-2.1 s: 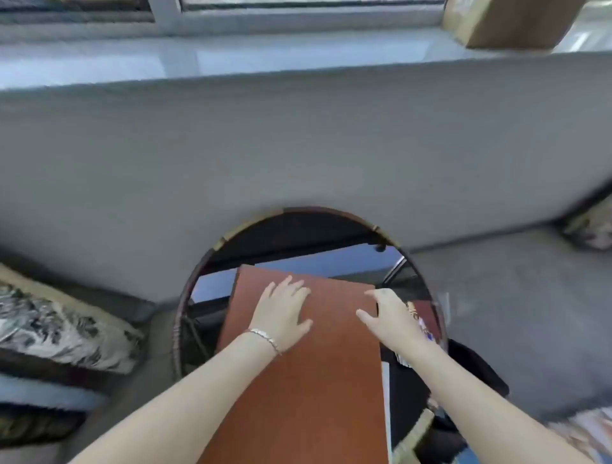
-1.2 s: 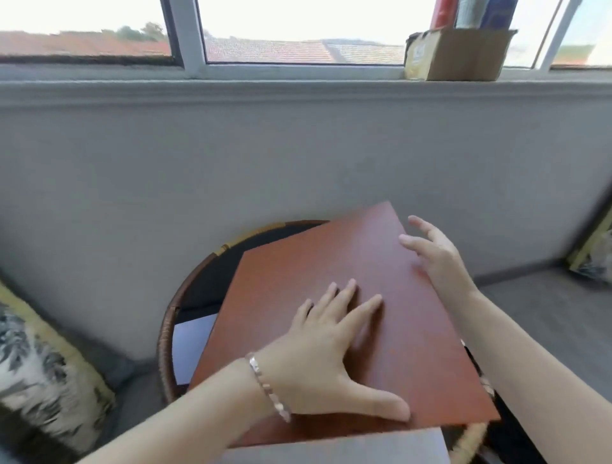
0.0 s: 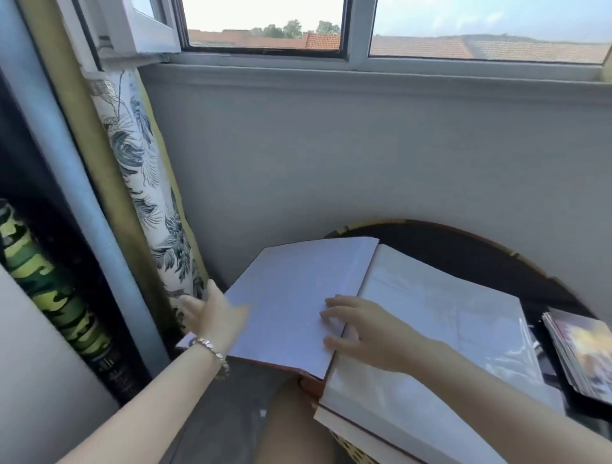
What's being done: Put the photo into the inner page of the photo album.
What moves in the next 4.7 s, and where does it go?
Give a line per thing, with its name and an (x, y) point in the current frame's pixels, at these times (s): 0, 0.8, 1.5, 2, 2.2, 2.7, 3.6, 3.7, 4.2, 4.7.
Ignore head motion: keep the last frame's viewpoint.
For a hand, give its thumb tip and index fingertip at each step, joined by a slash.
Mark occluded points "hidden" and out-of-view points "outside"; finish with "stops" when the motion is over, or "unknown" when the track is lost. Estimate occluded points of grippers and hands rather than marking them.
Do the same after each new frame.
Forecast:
dark red photo with figure in red dress: (585, 352) (597, 361) (483, 311) (446, 286) (421, 286) (426, 301) (419, 302) (418, 302) (424, 305) (451, 297)
left hand: (246, 300)/(217, 281) (437, 343)/(414, 318) (497, 306)/(491, 297) (443, 273)/(440, 263) (416, 272)/(414, 263) (416, 285)/(415, 282) (409, 285)/(408, 282) (408, 287)/(407, 283) (417, 287)/(415, 283) (434, 279)/(437, 282)
right hand: (324, 332)/(316, 306) (607, 401)/(601, 383) (514, 347)/(497, 325) (486, 312)/(484, 295) (458, 311)/(481, 293) (476, 311)/(466, 308) (474, 315)/(468, 316) (471, 321)/(457, 317) (477, 323)/(476, 325) (479, 325)/(481, 321)

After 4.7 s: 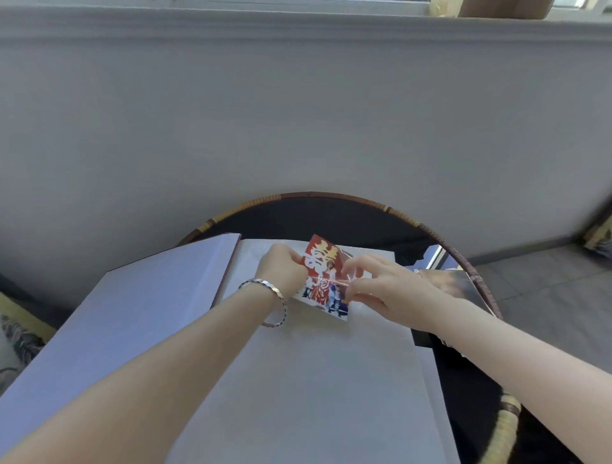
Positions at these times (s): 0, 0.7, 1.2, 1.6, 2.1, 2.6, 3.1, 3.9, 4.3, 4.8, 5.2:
dark red photo with figure in red dress: (325, 277) (352, 289) (356, 291) (366, 294) (369, 293) (372, 297) stops
portrait photo of child in yellow: (454, 292) (454, 292) (454, 292) (454, 292) (454, 292) (454, 292) (459, 306) (259, 322) (260, 345) (265, 354) (263, 361)
left hand: (303, 264)/(308, 266) (332, 274)/(326, 263) (333, 279)/(336, 282) (351, 278)/(342, 302) (354, 292)/(345, 300) (352, 295)/(345, 305) (345, 282)/(344, 265) (241, 302)/(249, 276) (242, 324)/(253, 300) (246, 331)/(265, 315) (245, 335)/(261, 322)
right hand: (352, 305)/(352, 301) (345, 290)/(335, 291) (390, 322)/(384, 294) (388, 321)/(381, 297) (382, 328)/(385, 293) (391, 325)/(393, 288) (439, 328)/(449, 315) (327, 385)/(305, 360) (339, 413)/(313, 405) (342, 409)/(333, 408) (370, 417)/(325, 399)

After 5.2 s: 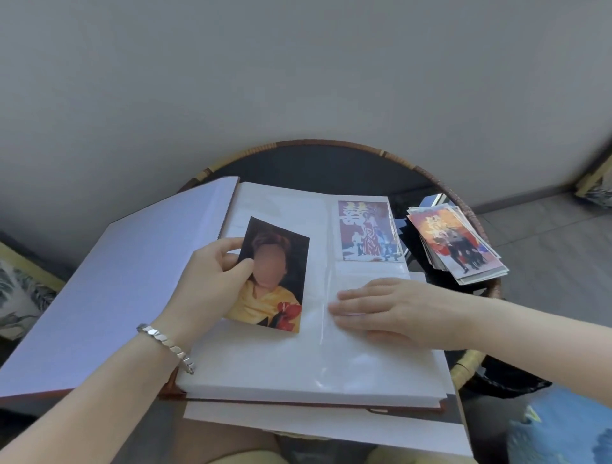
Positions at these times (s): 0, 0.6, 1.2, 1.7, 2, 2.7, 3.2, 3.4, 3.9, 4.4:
portrait photo of child in yellow: (271, 276) (275, 278) (279, 283) (289, 307) (299, 310) (360, 323) (377, 334) stops
left hand: (252, 258)/(266, 242) (259, 260)/(275, 246) (265, 264)/(283, 251) (273, 282)/(293, 274) (291, 293)/(297, 295) (323, 291)/(325, 292) (337, 302)/(340, 318) (354, 329)/(347, 340) (350, 337)/(345, 339) (342, 328)/(339, 338)
right hand: (367, 325)/(327, 313) (365, 324)/(345, 325) (367, 324)/(369, 330) (370, 325)/(358, 323) (368, 306)/(351, 308) (365, 307)/(352, 308) (394, 309)/(378, 289) (392, 309)/(378, 294) (392, 309)/(391, 269) (391, 312)/(385, 278)

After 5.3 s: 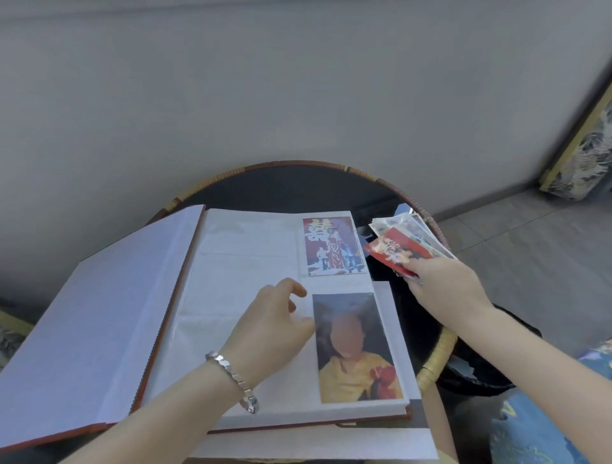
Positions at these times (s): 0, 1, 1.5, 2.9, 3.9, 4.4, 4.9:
dark red photo with figure in red dress: (333, 246) (333, 246) (333, 246) (321, 232) hidden hidden hidden
bright red family photo: (402, 253) (410, 246) (409, 250) (369, 247) (326, 250) (338, 243) (330, 236)
left hand: (310, 307)/(312, 286) (378, 310)/(328, 257) (310, 280)/(317, 271) (294, 248)/(294, 266) (237, 272)/(242, 238) (298, 249)/(266, 223) (283, 244)/(283, 256)
right hand: (404, 270)/(407, 267) (420, 236)/(421, 226) (410, 246)/(397, 241) (377, 239)/(360, 242) (329, 242)/(326, 253) (343, 229)/(343, 237) (340, 229)/(343, 221)

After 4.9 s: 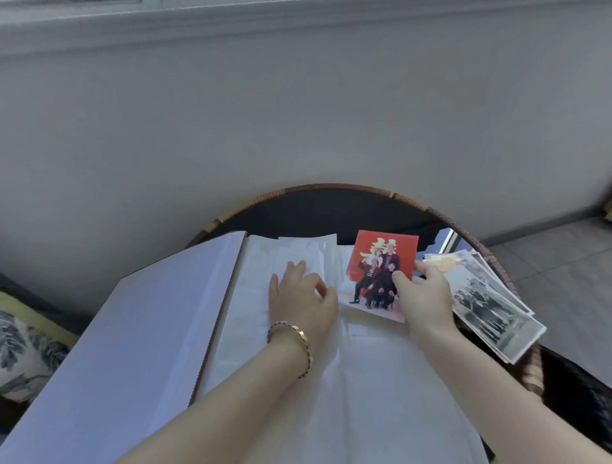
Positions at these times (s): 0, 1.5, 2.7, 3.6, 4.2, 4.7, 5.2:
bright red family photo: (380, 275) (321, 259) (289, 268) (287, 268) (301, 276) stops
white-bordered outdoor group photo: (491, 311) (491, 311) (491, 311) (491, 311) (476, 308) (484, 309) (423, 310)
left hand: (329, 281)/(328, 295) (320, 270)/(324, 273) (297, 315)/(282, 265) (295, 313)/(280, 259) (359, 361)/(318, 318) (337, 371)/(314, 363) (312, 360)/(306, 387)
right hand: (393, 268)/(396, 259) (344, 265)/(336, 266) (310, 271)/(312, 280) (306, 274)/(322, 258) (461, 313)/(484, 286) (493, 296)/(502, 295) (441, 305)/(433, 305)

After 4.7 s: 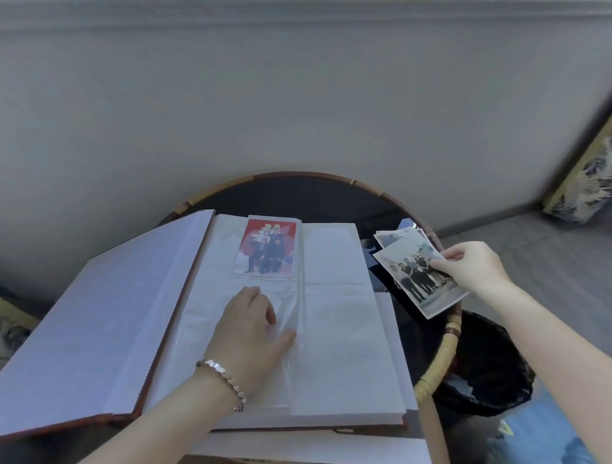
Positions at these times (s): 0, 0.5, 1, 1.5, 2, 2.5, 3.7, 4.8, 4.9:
white-bordered outdoor group photo: (421, 274) (363, 269) (311, 321) (291, 348) (271, 341) (255, 347) (241, 342) (249, 351) (249, 351)
left hand: (293, 322)/(273, 317) (271, 312)/(265, 334) (275, 312)/(267, 335) (277, 313)/(266, 338) (229, 312)/(219, 277) (229, 307)/(220, 279) (217, 311)/(217, 304) (229, 311)/(247, 296) (246, 301)/(266, 287)
right hand: (427, 260)/(435, 260) (378, 263)/(372, 263) (329, 316)/(340, 302) (306, 341)/(327, 304) (292, 329)/(301, 303) (283, 338)/(280, 334) (263, 314)/(265, 322) (383, 272)/(394, 261) (396, 279)/(403, 276)

